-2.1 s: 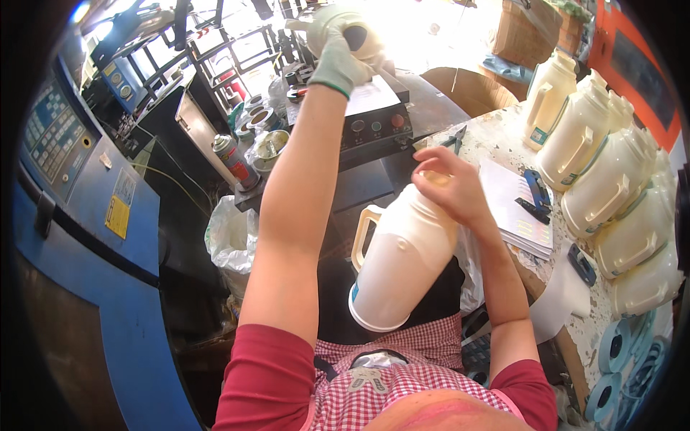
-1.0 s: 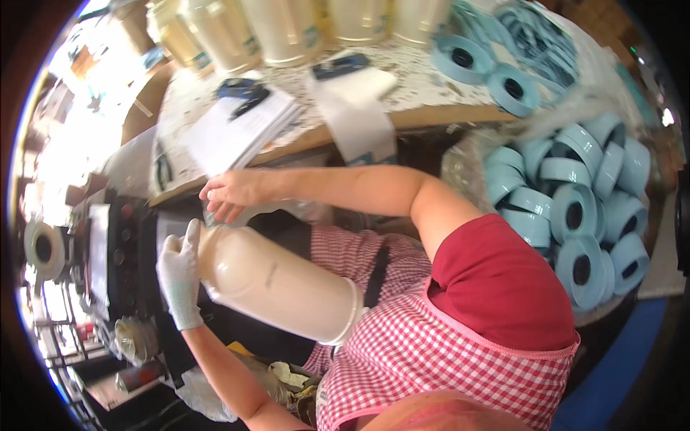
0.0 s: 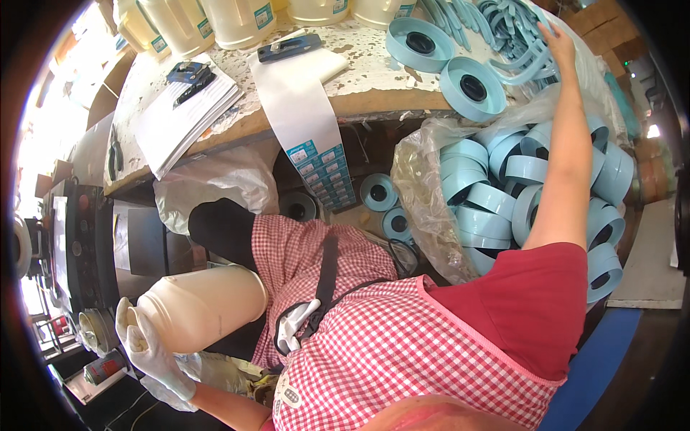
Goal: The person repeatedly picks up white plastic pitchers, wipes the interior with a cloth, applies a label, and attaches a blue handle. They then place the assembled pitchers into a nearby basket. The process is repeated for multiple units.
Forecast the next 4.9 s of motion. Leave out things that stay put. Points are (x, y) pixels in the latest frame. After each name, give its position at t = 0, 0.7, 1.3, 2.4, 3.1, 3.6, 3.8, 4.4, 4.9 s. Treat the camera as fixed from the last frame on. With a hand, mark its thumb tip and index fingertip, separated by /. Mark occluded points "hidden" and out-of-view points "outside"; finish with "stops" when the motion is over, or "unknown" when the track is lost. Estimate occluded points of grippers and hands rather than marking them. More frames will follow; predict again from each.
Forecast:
white plastic pitcher: (199, 309) (208, 323) (223, 342) (233, 300) (228, 131) (361, 7) outside stops
light blue U-shaped handle: (530, 67) (107, 283) (138, 320) (162, 296) (248, 243) hidden hidden hidden hidden
long strip of teal labels: (304, 119) (304, 119) (304, 119) (304, 119) (304, 119) (304, 119) (304, 119) (298, 144) (317, 130)
dark blue stapler: (289, 47) (289, 47) (289, 47) (289, 47) (289, 47) (289, 47) (289, 47) (285, 49) (312, 44)
left hand: (136, 316)/(141, 315) (109, 336)/(131, 294) (161, 376)/(171, 366) (175, 329)/(173, 311) (147, 430)/(124, 381) (185, 378)/(188, 362) (183, 339)/(185, 329) (297, 100)/(292, 88) (300, 101)/(296, 90)
right hand: (538, 24)/(544, 21) (214, 310)/(189, 308) (156, 288)/(154, 290) (171, 259)/(169, 269) (275, 82)/(254, 75) outside outside (303, 46)/(304, 33) (310, 50)/(320, 32)

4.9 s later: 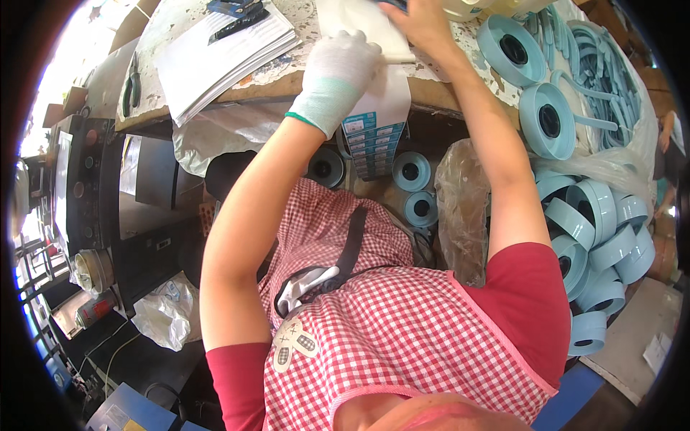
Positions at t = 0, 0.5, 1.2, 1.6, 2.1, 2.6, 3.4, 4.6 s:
long strip of teal labels: (375, 102) (415, 91) (387, 85) (377, 67) (374, 74) (375, 75) (377, 67) (390, 76)
dark blue stapler: (392, 5) (412, 13) (457, 36) (428, 14) (336, 3) (340, 8) stops
teal barcode label: hidden hidden hidden hidden hidden (378, 70) (356, 40) (204, 250)
left hand: (365, 66)/(363, 51) (390, 2)/outside (386, 87)/(373, 39) (392, 100)/(372, 62) (383, 109)/(361, 66) (374, 117)/(356, 78) (351, 111)/(342, 90) (254, 388)/(254, 389)
right hand: (387, 10)/outside (438, 86)/(428, 62) (395, 21)/(383, 25) (429, 22)/(445, 12) (345, 10)/outside (359, 51)/(356, 28) (357, 31)/(357, 22) (212, 227)/(198, 218)

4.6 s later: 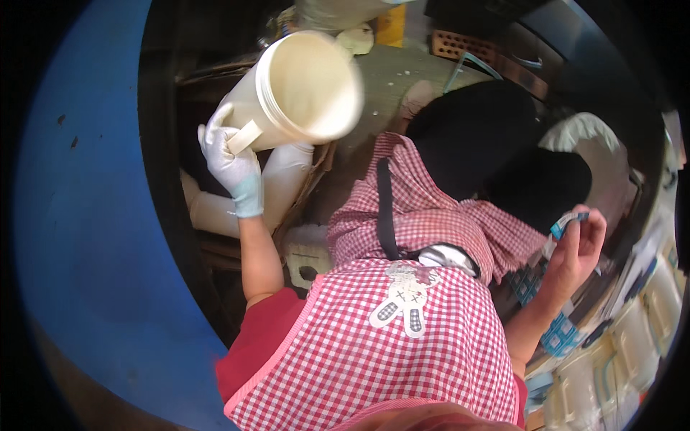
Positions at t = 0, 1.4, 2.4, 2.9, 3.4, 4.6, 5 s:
white plastic pitcher: (286, 97) (521, 213) (573, 245) (463, 28) (565, 121) (564, 172) (600, 276)
teal barcode label: (567, 223) (508, 241) (527, 329) (498, 95) hidden hidden (583, 269)
left hand: (245, 127)/(244, 128) (522, 211)/(528, 208) (646, 193)/(627, 190) unknown
right hand: (570, 223)/(585, 211) (508, 246)/(524, 232) unknown

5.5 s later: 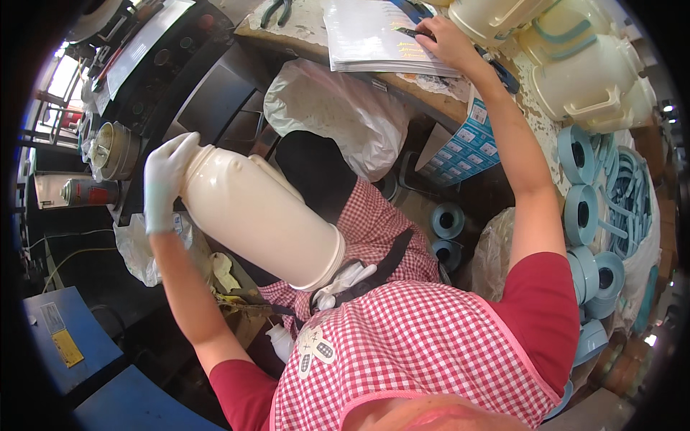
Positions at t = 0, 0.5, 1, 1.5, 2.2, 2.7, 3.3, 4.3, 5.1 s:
white plastic pitcher: hidden hidden hidden hidden hidden hidden hidden (268, 171) (257, 130)
white plastic pitcher: (261, 218) (282, 229) (284, 216) (267, 216) (274, 215) (275, 216) (147, 191) hidden outside
black utility knife: (416, 33) (441, 41) (442, 43) (284, 173) (279, 164) (394, 27) (410, 32) stops
left hand: (194, 141)/(194, 140) (233, 134)/(219, 150) (222, 130)/(216, 135) (242, 204)/(245, 202) (247, 202)/(234, 202) (212, 135)/(218, 133) (189, 297)/(206, 251) unknown
right hand: (420, 39)/(422, 28) (432, 41)/(445, 44) (420, 40)/(437, 42) (265, 185)/(279, 174) (263, 188)/(281, 159) (380, 42)/(395, 27) (126, 51)/(138, 33) (234, 53)/(227, 49) (205, 69)/(214, 54)

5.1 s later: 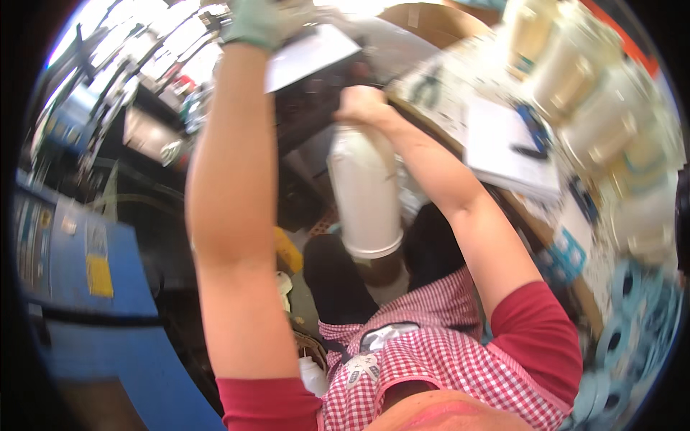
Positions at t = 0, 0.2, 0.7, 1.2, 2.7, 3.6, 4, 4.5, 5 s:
white plastic pitcher: (367, 189) (376, 250) (343, 230) (350, 271) (356, 306) (385, 307) (368, 282) (638, 173) (622, 164)
white plastic pitcher: (286, 9) outside stops
white plastic pitcher: hidden hidden hidden hidden hidden hidden hidden (317, 374) (324, 388)
light blue U-shaped handle: hidden hidden hidden (638, 316) (342, 225) (354, 218) (336, 386) hidden hidden
left hand: outside (311, 81)/(323, 79) (312, 171)/(298, 187) (324, 235)/(324, 245) (297, 276)/(316, 253) (323, 259)/(333, 248) (215, 309)/(228, 234) (265, 283)/(277, 275) (323, 399)/(317, 403)
right hand: (340, 117)/(349, 104) (367, 149)/(380, 152) (644, 324)/(645, 320) (630, 333)/(631, 333) (399, 201)/(379, 217) (416, 202)/(383, 219) (448, 229)/(428, 226) (656, 174)/(663, 186) (612, 169)/(635, 176)

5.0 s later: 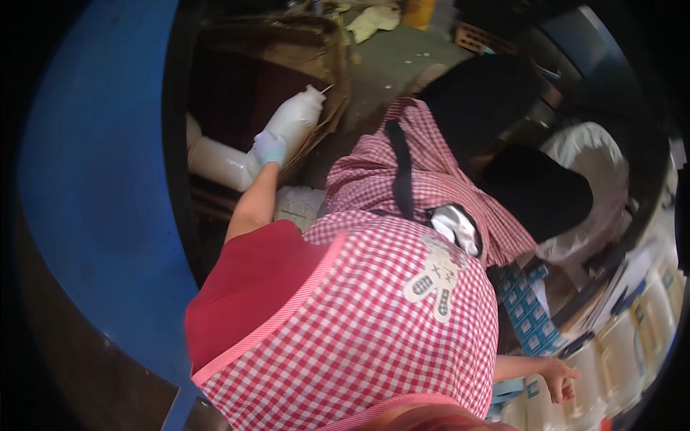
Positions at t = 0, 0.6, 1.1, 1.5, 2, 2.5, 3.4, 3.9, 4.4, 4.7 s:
white plastic pitcher: (289, 127) (281, 128) (447, 208) (584, 263) (653, 233) (530, 27) (554, 126) (545, 119) (580, 169) (622, 255)
white plastic stick: (326, 89) (327, 86) (474, 260) (586, 296) hidden hidden hidden hidden hidden hidden
left hand: (278, 138)/(269, 136) (323, 103)/(308, 91) (634, 249)/(651, 121) (591, 302)/(635, 269) unknown
right hand: (588, 370)/(578, 392) (591, 214)/(600, 205) unknown

